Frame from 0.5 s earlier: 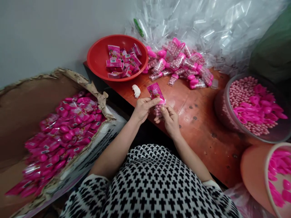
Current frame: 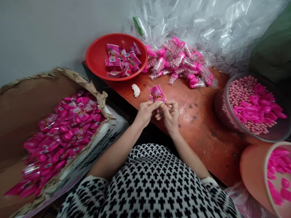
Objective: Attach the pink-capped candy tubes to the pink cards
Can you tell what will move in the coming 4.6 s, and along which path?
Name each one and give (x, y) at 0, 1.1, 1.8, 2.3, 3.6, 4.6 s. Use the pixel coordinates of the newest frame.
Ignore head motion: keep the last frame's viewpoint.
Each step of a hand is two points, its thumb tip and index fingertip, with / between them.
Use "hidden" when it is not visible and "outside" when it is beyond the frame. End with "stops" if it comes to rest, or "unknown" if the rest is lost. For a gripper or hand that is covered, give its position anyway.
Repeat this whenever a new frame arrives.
pink-capped candy tube: (173, 78) (173, 78) (173, 78) (174, 77) (158, 110) (158, 110)
pink printed card: hidden (157, 101) (156, 101) (147, 104) (153, 96) (153, 97)
left hand: (163, 102)/(160, 108) (163, 109)/(164, 104) (160, 106)/(159, 106) (145, 98)/(144, 102) (160, 101)/(158, 106) (159, 101)/(157, 107)
right hand: (162, 104)/(166, 104) (171, 102)/(172, 104) (160, 98)/(162, 96) (168, 79)/(174, 79) (157, 110)/(159, 110) unknown

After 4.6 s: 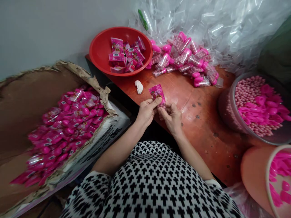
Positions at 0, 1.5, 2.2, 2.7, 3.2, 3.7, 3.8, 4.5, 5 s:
pink-capped candy tube: hidden hidden hidden (191, 85) (182, 91) (187, 86) (172, 100) (160, 107) (158, 108)
pink printed card: hidden (157, 99) (161, 99) (157, 98) (151, 98) (148, 100) (150, 101) (153, 95) (154, 95)
pink-capped candy tube: (202, 82) (202, 82) (202, 82) (191, 90) (182, 99) stops
left hand: (163, 98)/(161, 104) (157, 101)/(159, 99) (166, 103)/(163, 104) (157, 98)/(155, 101) (150, 99)/(150, 98) (147, 95)/(147, 97) (146, 95)/(146, 97) (158, 97)/(157, 101) (159, 101)/(158, 105)

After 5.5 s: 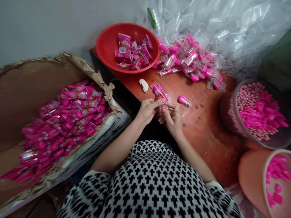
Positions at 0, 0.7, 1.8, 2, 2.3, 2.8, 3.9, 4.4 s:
pink-capped candy tube: (162, 107) (154, 106) hidden hidden hidden hidden hidden hidden
pink printed card: (159, 93) (150, 98) hidden hidden hidden hidden hidden hidden
pink-capped candy tube: (185, 101) (185, 101) (185, 101) (185, 101) (185, 101) (185, 101) (186, 100) (169, 111)
left hand: (166, 100)/(163, 105) (156, 105)/(155, 108) (162, 100)/(163, 98) (159, 98)/(159, 93) (148, 87)/(147, 81) (161, 101)/(162, 98) (160, 100)/(156, 105) (157, 94)/(158, 96)
right hand: (164, 109)/(166, 107) (156, 107)/(161, 103) (230, 91)/(227, 86) (186, 96)/(183, 95) (175, 100)/(172, 101) (170, 100)/(168, 101) (188, 101)/(188, 99) (168, 113)/(170, 114)

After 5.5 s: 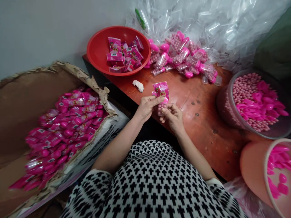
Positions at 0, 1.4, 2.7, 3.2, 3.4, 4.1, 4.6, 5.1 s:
pink-capped candy tube: (162, 107) (98, 93) hidden hidden hidden hidden hidden hidden
pink printed card: (161, 91) (89, 85) hidden hidden hidden hidden hidden hidden
pink-capped candy tube: hidden hidden hidden hidden (188, 75) (175, 82) (175, 82) (177, 86)
pink printed card: hidden (156, 99) (152, 94) (155, 95) (156, 93) (147, 96) (154, 100) (146, 99)
left hand: (166, 98)/(162, 104) (108, 92)/(122, 91) (154, 99)/(152, 100) (156, 97)/(148, 101) (157, 94)/(150, 99) (147, 97)/(146, 102) (158, 103)/(157, 105) (145, 95)/(145, 98)
right hand: (162, 109)/(163, 108) (164, 103)/(167, 101) (160, 95)/(165, 91) (188, 67)/(191, 65) (192, 73)/(191, 72) (158, 90)/(159, 86) (158, 98)/(158, 95) (178, 86)/(178, 85)

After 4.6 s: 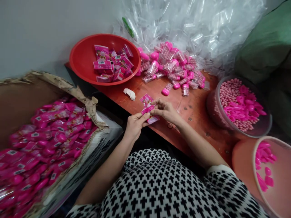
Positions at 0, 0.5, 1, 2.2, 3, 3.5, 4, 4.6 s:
pink-capped candy tube: (167, 90) (169, 92) (157, 118) (159, 116) (154, 117) hidden hidden hidden
pink printed card: (148, 110) (139, 109) (146, 105) (154, 102) (147, 107) hidden hidden hidden
pink printed card: hidden hidden hidden hidden hidden (149, 103) (155, 101) (150, 107)
left hand: (152, 113)/(151, 114) (138, 105)/(138, 107) (144, 103)/(145, 107) (161, 108)/(159, 112) (150, 112)/(149, 114) (154, 106)/(149, 100) (155, 108)/(152, 100) (155, 108)/(151, 112)
right hand: (152, 107)/(152, 104) (170, 92)/(170, 92) (157, 119)/(158, 119) (159, 116)/(161, 114) (157, 116)/(160, 112) (166, 111)/(166, 111) (157, 100)/(159, 95) (177, 84)/(173, 84)

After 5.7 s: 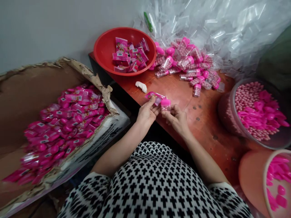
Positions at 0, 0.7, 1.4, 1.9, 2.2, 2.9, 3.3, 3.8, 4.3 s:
pink-capped candy tube: (165, 108) (165, 107) (167, 107) (166, 107) (165, 109) (87, 87) hidden hidden hidden
pink printed card: (155, 97) (159, 95) (163, 93) (163, 94) (163, 96) (76, 90) hidden hidden hidden
left hand: (155, 95)/(155, 97) (166, 99)/(164, 102) (170, 102)/(168, 105) (170, 102)/(167, 106) (169, 105)/(166, 111) (103, 90)/(121, 88) (167, 107)/(168, 103) (169, 104)/(167, 102) (163, 100)/(161, 103)
right hand: (163, 112)/(167, 112) (160, 111)/(164, 111) (163, 111)/(167, 110) (164, 110)/(167, 111) (165, 109)/(167, 111) (171, 103)/(172, 105) (176, 103)/(178, 106) (169, 99)/(172, 95) (195, 91)/(199, 93)

